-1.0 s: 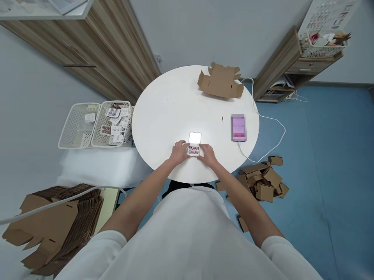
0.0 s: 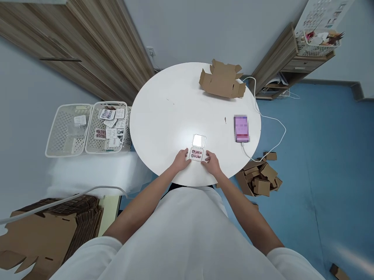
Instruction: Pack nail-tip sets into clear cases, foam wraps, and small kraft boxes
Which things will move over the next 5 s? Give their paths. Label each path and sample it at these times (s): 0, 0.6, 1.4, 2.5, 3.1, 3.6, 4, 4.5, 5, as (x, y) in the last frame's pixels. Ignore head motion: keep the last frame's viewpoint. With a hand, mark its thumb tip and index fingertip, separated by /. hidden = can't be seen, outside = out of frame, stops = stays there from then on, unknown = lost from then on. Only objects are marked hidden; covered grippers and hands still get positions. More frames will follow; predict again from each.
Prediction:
white card of pink nail tips: (196, 154) (189, 159) (185, 175) (183, 172) (184, 173) (191, 172) (204, 171) (219, 168) (209, 163)
clear hinged plastic case: (198, 149) (190, 154) (187, 167) (185, 169) (185, 171) (192, 171) (204, 169) (218, 167) (209, 163)
left hand: (190, 160)/(190, 151) (184, 158)/(185, 153) (179, 173)/(183, 165) (179, 169)/(182, 162) (181, 170)/(182, 164) (186, 173)/(189, 175) (197, 173)/(197, 176) (212, 170)/(208, 177) (202, 166)/(199, 158)
right hand: (203, 162)/(206, 150) (198, 166)/(199, 155) (198, 161)/(199, 154) (195, 174)/(198, 168) (194, 176)/(198, 170) (201, 176)/(204, 169) (211, 174)/(211, 180) (221, 169)/(222, 176) (212, 167)/(210, 172)

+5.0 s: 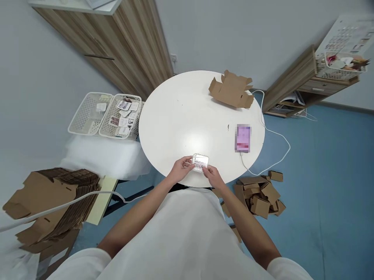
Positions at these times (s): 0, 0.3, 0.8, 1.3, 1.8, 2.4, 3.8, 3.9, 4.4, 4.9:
white card of pink nail tips: (200, 163) (185, 155) (154, 140) (152, 138) (150, 132) (148, 130) stops
clear hinged plastic case: (200, 163) (185, 155) (154, 140) (152, 138) (150, 132) (148, 130) stops
left hand: (195, 165)/(194, 158) (180, 158)/(179, 151) (150, 142)/(150, 137) (148, 143)/(147, 137) (145, 138)/(144, 132) (145, 137)/(141, 129) (123, 184)/(126, 179) (118, 186)/(120, 181) (106, 174)/(106, 168) (111, 170)/(108, 163)
right hand: (203, 168)/(202, 173) (188, 162)/(193, 154) (154, 146)/(159, 138) (152, 145)/(159, 138) (149, 139)/(156, 132) (146, 137)/(154, 129) (145, 170)/(146, 169) (140, 170)/(141, 168) (113, 167)/(114, 157) (107, 164)/(103, 158)

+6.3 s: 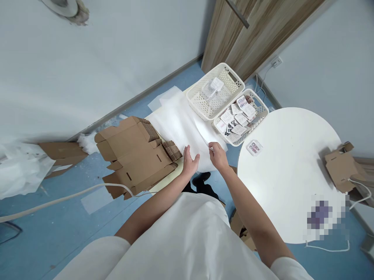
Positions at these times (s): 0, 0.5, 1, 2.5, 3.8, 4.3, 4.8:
white card of pink nail tips: (254, 148) (254, 148) (254, 148) (254, 148) (254, 148) (254, 149) (277, 190)
clear hinged plastic case: (254, 148) (254, 148) (254, 148) (254, 148) (254, 148) (253, 149) (276, 190)
white foam wrap sheet: (187, 129) (210, 135) (268, 181) (275, 185) stops
left hand: (198, 155)/(189, 146) (213, 160)/(202, 151) (261, 196)/(258, 186) (259, 206)/(264, 199) (249, 149)/(248, 139) (248, 150)/(249, 143) (271, 186)/(272, 182)
right hand: (212, 150)/(208, 148) (250, 164)/(247, 164) (309, 216)/(308, 206) (269, 218)/(274, 208) (265, 166)/(265, 157) (259, 161)/(259, 152) (284, 204)/(282, 194)

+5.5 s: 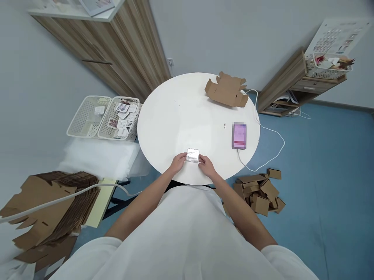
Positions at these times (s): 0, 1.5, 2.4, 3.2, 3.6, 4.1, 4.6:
white card of pink nail tips: (192, 156) (181, 160) hidden hidden hidden hidden hidden
clear hinged plastic case: (192, 156) (184, 158) (184, 158) hidden hidden hidden hidden
white foam wrap sheet: (193, 150) (183, 152) (184, 147) (185, 149) (179, 158) (182, 150) (182, 148)
left hand: (185, 159)/(190, 154) (170, 166)/(171, 167) (171, 155)/(172, 151) (177, 165)/(180, 160) (173, 173)/(176, 169) (175, 165)/(178, 161) (173, 154)/(173, 152)
right hand: (200, 165)/(198, 154) (181, 179)/(186, 166) (197, 161)/(197, 160) (187, 167)/(188, 160) (183, 176)/(184, 171) (186, 164)/(187, 163) (192, 157)/(193, 154)

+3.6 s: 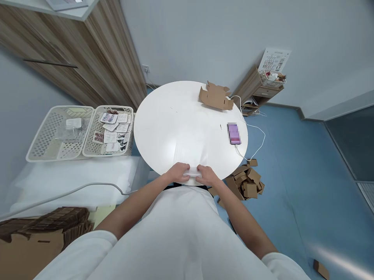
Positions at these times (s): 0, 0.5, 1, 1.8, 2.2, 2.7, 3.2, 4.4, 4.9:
white foam wrap sheet: (191, 161) (192, 153) (189, 152) (191, 156) (189, 150) (191, 150) (191, 151) stops
left hand: (189, 176)/(189, 172) (189, 168)/(189, 165) (182, 159)/(180, 157) (189, 174)/(190, 166) (187, 160)/(186, 160) (175, 157)/(174, 158) (187, 168)/(189, 159) stops
right hand: (198, 177)/(197, 173) (199, 165)/(198, 165) (201, 158)/(200, 156) (193, 174)/(194, 169) (195, 161)/(196, 161) (204, 161)/(208, 153) (195, 168)/(193, 161) (199, 158)/(209, 154) (201, 155)/(204, 153)

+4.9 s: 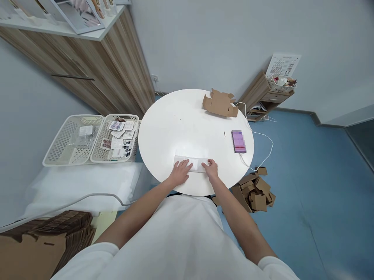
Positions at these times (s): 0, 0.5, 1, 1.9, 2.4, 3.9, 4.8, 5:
white foam wrap sheet: (192, 161) (191, 161) (195, 159) (192, 158) (183, 161) (189, 158) (187, 156) (187, 155)
left hand: (187, 176)/(193, 165) (187, 176)/(193, 165) (193, 178)/(198, 167) (192, 176)/(191, 162) (179, 164)/(173, 163) (189, 171)/(191, 162) (187, 161)/(186, 162) (184, 157)/(184, 156)
right hand: (203, 164)/(206, 161) (202, 163)/(206, 161) (208, 161)/(208, 161) (199, 169)/(199, 157) (190, 171)/(189, 159) (192, 171)/(188, 161) (191, 159)/(192, 162) (191, 150)/(192, 154)

